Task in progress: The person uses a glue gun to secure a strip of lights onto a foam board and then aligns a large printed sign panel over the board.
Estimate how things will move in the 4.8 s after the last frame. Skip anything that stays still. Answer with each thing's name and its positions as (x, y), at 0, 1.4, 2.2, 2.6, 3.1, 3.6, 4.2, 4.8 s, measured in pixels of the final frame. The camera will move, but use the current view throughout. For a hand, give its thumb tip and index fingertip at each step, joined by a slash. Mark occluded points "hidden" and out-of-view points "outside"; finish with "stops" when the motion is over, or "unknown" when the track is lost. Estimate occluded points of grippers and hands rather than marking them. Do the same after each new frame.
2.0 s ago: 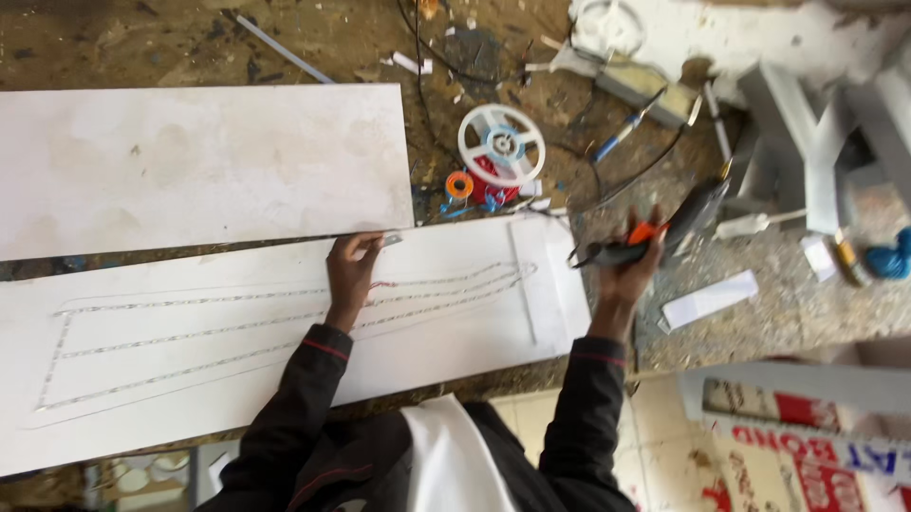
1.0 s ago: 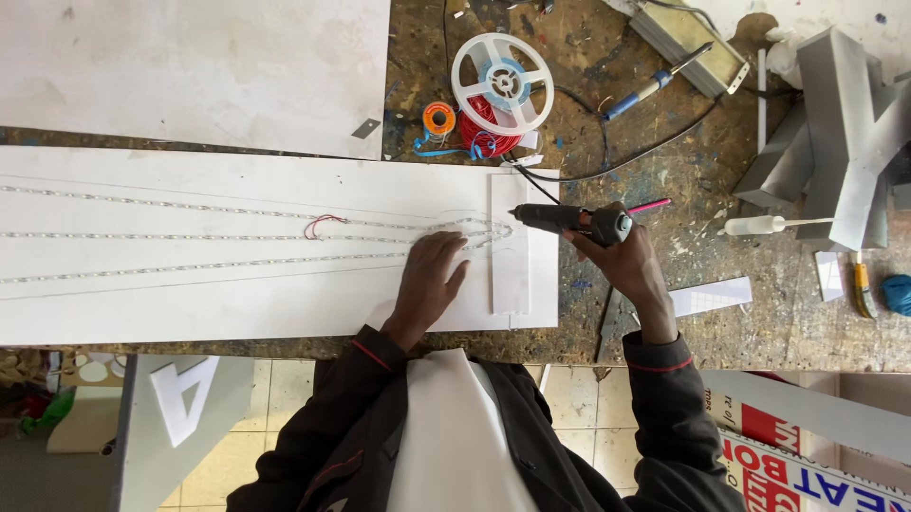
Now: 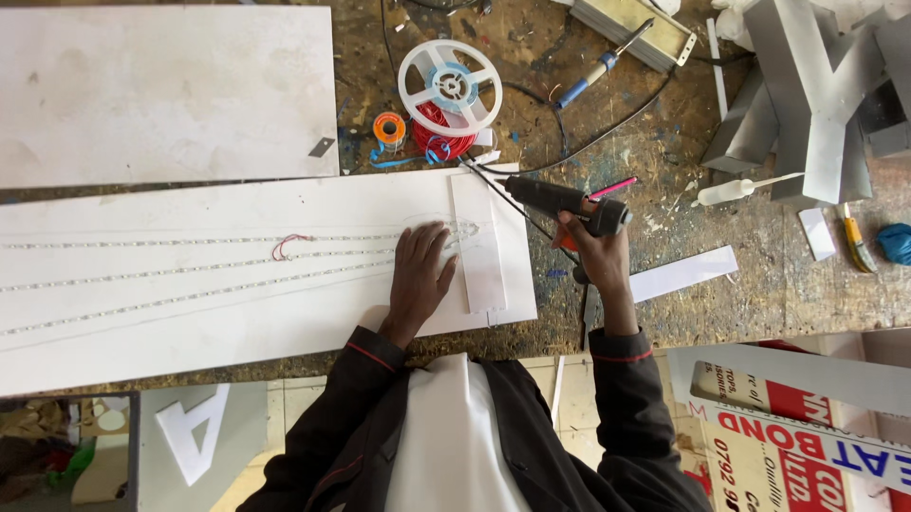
black hot glue gun: (567, 202) (569, 214) (576, 216) (575, 214) (574, 212) (576, 215) (571, 216) (555, 229)
left hand: (456, 257)/(449, 231) (478, 253)/(475, 230) (472, 257)/(478, 234) (464, 257)/(481, 236) (471, 255)/(478, 228) (473, 232)/(474, 220) (479, 229)/(477, 231) (435, 259)/(437, 248)
right hand: (554, 210)/(560, 208) (562, 230)/(579, 233) (569, 231)/(584, 230) (570, 231)/(585, 226) (570, 229)/(584, 222) (571, 230)/(583, 228) (566, 232)/(581, 232) (554, 242)/(557, 233)

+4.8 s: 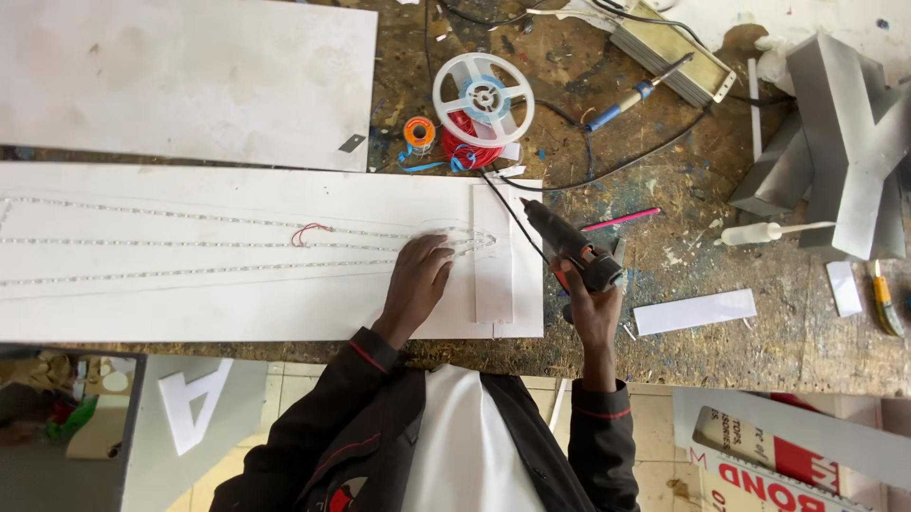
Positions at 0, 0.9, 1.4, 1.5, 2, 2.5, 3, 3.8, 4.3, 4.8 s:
black hot glue gun: (572, 247) (545, 251) (544, 252) (545, 248) (542, 258) (544, 241) (591, 240) (668, 240) (666, 256) (573, 235)
left hand: (448, 263)/(452, 252) (435, 275)/(437, 263) stops
right hand: (570, 260)/(574, 252) (538, 261)/(552, 254) (530, 265)/(557, 264) (540, 258)/(566, 261) (538, 273)/(565, 273) (535, 254)/(554, 260) (599, 250)/(594, 246) (639, 251)/(657, 240) (637, 252)/(650, 246) (562, 250)/(582, 233)

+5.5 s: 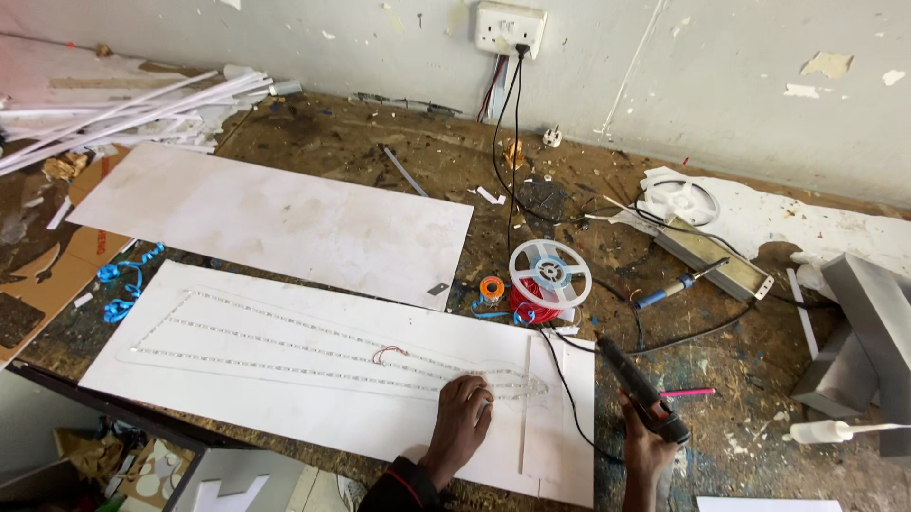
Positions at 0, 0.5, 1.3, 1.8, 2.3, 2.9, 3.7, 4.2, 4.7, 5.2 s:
black hot glue gun: (641, 390) (693, 399) (539, 387) (538, 398) (543, 408) (659, 394) (614, 388) (505, 379) (508, 380) (488, 384)
left hand: (488, 406)/(489, 404) (484, 404)/(487, 402) (464, 395)/(450, 366) (463, 394)/(449, 366) (463, 394)/(449, 366) (463, 396)/(450, 367) (460, 396)/(449, 366) (440, 391)/(439, 368) (428, 395)/(438, 368) (418, 390)/(420, 367)
right hand: (627, 396)/(647, 393) (675, 417)/(679, 412) (537, 400)/(548, 428) (532, 412)/(547, 441) (539, 423)/(552, 446) (658, 408)/(654, 401) (600, 395)/(614, 391) (500, 388)/(505, 407) (505, 390)/(510, 407) (482, 395)/(494, 403)

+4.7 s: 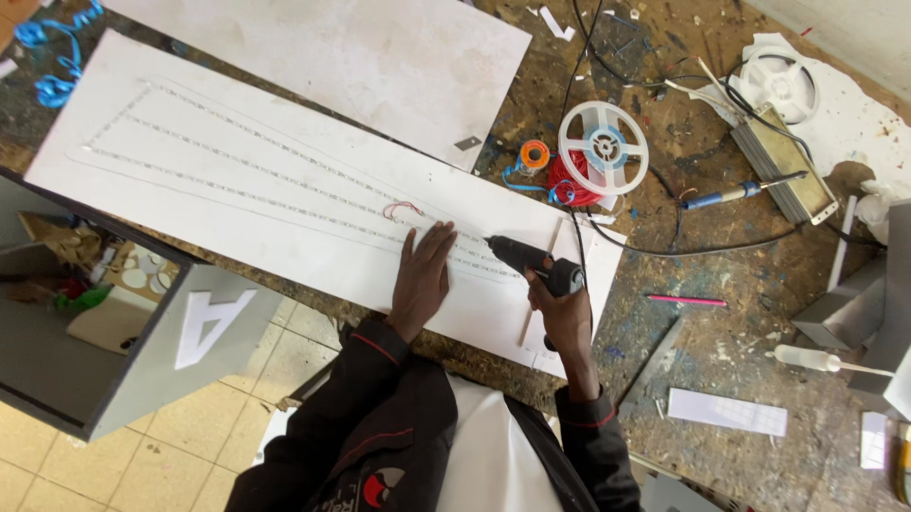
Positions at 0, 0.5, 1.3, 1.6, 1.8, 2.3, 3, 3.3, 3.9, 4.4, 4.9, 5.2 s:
black hot glue gun: (535, 262) (515, 263) (497, 252) (491, 241) (489, 242) (477, 257) (476, 227) (478, 228) (478, 228) (479, 225) (449, 232) (443, 231)
left hand: (444, 260)/(459, 234) (433, 252)/(438, 229) (427, 250)/(426, 222) (430, 252)/(421, 243) (418, 251)/(422, 243) (394, 254)/(401, 242) (392, 237)/(401, 233) (389, 236)/(398, 231) (385, 236)/(396, 230) (383, 236)/(394, 229) (357, 233)/(361, 216) (360, 233)/(366, 220)
right hand: (530, 272)/(531, 288) (508, 274)/(516, 283) (491, 261)/(500, 281) (483, 252)/(497, 261) (483, 254)/(497, 263) (473, 270)/(481, 287) (473, 239)/(476, 251) (473, 239)/(476, 248) (473, 243)/(478, 254) (476, 239)/(480, 245) (444, 247)/(454, 249) (439, 242)/(446, 251)

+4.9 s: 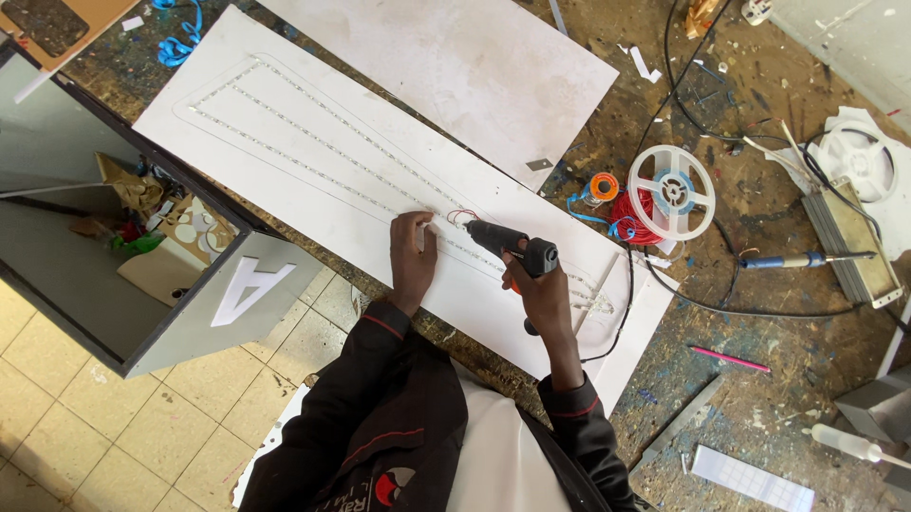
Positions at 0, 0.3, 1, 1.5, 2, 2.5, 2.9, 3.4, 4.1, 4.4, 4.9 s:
black hot glue gun: (511, 243) (504, 241) (504, 242) (504, 240) (503, 244) (518, 231) (508, 236) (502, 231) (483, 229) (460, 220) (431, 186)
left hand: (422, 228)/(429, 213) (424, 229)/(433, 217) (424, 229)/(435, 218) (425, 228)/(435, 218) (425, 229)/(434, 218) (423, 233)/(406, 209) (408, 221)/(398, 206) (400, 205)/(397, 201) (378, 198)/(386, 172) (354, 188)/(348, 162) (334, 185)/(334, 171)
right hand: (504, 257)/(512, 261) (499, 251)/(503, 261) (496, 249)/(501, 266) (495, 248)/(503, 264) (496, 251)/(499, 268) (508, 245)/(520, 245) (507, 246)/(501, 260) (496, 240)/(490, 252) (476, 242)/(479, 247) (454, 229)/(463, 236) (428, 193)/(426, 226)

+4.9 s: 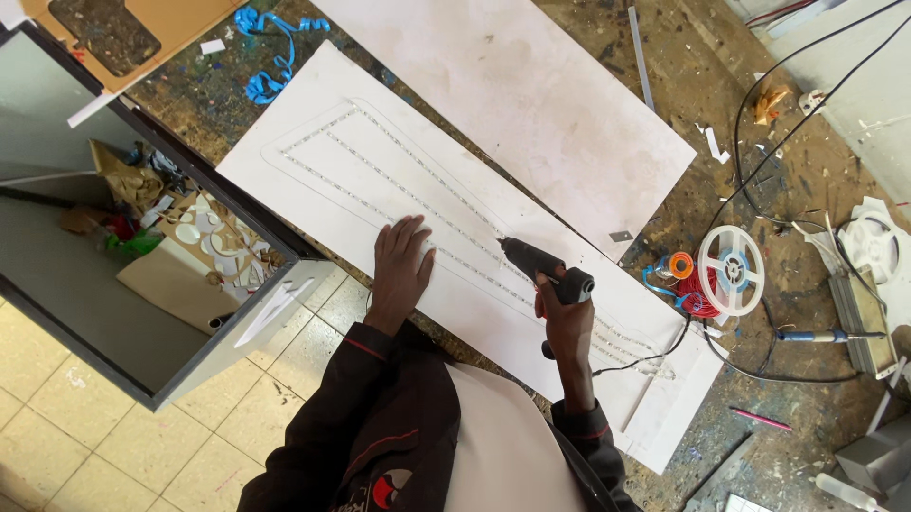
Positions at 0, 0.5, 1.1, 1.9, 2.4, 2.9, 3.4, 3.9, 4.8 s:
black hot glue gun: (545, 267) (535, 275) (509, 266) (504, 225) (466, 187) (456, 191) (438, 193) (438, 149) (403, 110)
left hand: (434, 248)/(432, 232) (425, 242)/(424, 221) (417, 240)/(419, 214) (411, 243)/(414, 219) (334, 188)/(330, 171) (318, 183)/(320, 172) (322, 181)/(323, 168) (318, 154)/(321, 153) (307, 148)/(312, 141)
right hand: (541, 273)/(537, 306) (529, 284)/(527, 312) (501, 274)/(496, 295) (496, 237)/(494, 272) (456, 197)/(464, 211) (447, 202)/(452, 225) (431, 203)/(436, 231) (430, 154)/(439, 175) (397, 117)/(409, 138)

